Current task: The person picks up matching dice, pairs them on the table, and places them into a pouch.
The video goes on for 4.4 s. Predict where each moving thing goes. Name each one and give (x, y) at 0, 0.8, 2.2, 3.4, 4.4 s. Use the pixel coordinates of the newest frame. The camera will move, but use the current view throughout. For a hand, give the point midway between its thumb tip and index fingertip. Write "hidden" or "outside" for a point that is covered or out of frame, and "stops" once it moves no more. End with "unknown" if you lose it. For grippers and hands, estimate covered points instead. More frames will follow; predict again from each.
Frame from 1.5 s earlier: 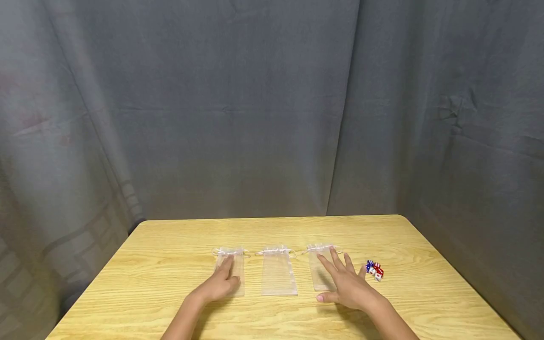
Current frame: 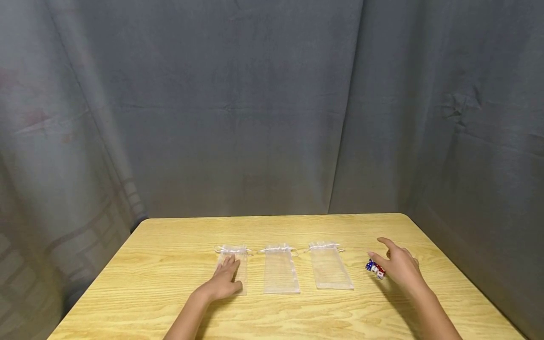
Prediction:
red die with white pips: (382, 270) (382, 270) (377, 265) (316, 284) (299, 310)
right hand: (380, 248) (389, 271) (381, 269) (319, 290) (301, 320)

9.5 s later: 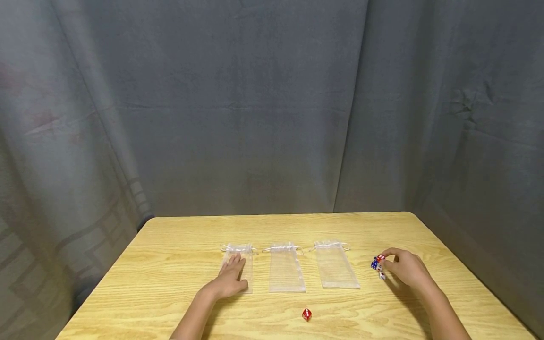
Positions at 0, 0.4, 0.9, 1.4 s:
red die with white pips: (381, 258) (374, 255) (365, 254) hidden
right hand: (387, 262) (380, 260) (371, 261) unknown

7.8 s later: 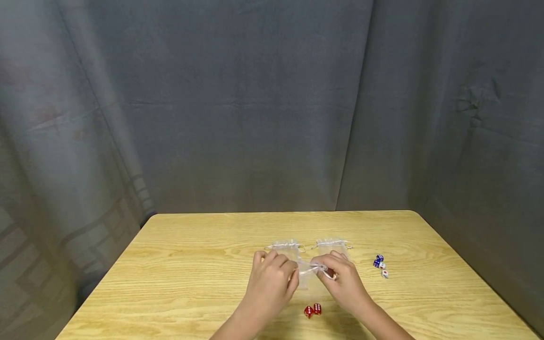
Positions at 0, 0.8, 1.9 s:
sheer white drawstring pouch: (303, 275) (294, 266) hidden
left hand: (300, 274) (293, 262) unknown
right hand: (316, 271) (318, 301) unknown

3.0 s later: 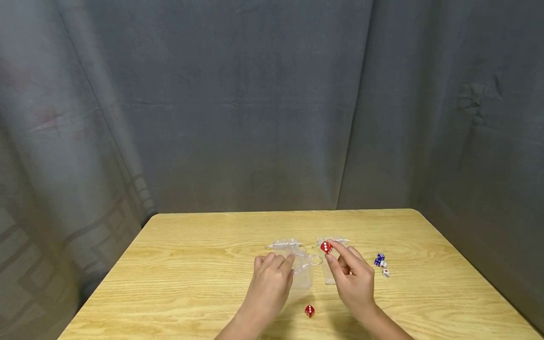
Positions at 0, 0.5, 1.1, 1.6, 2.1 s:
red die with white pips: (326, 246) (306, 256) (295, 275) (286, 290) hidden
right hand: (332, 253) (313, 260) (317, 256) (321, 255) unknown

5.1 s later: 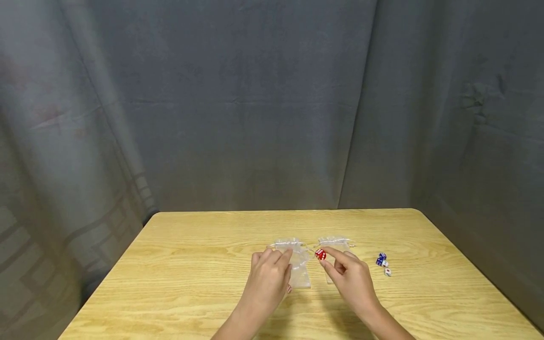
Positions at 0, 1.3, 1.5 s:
right hand: (326, 260) (315, 258) unknown

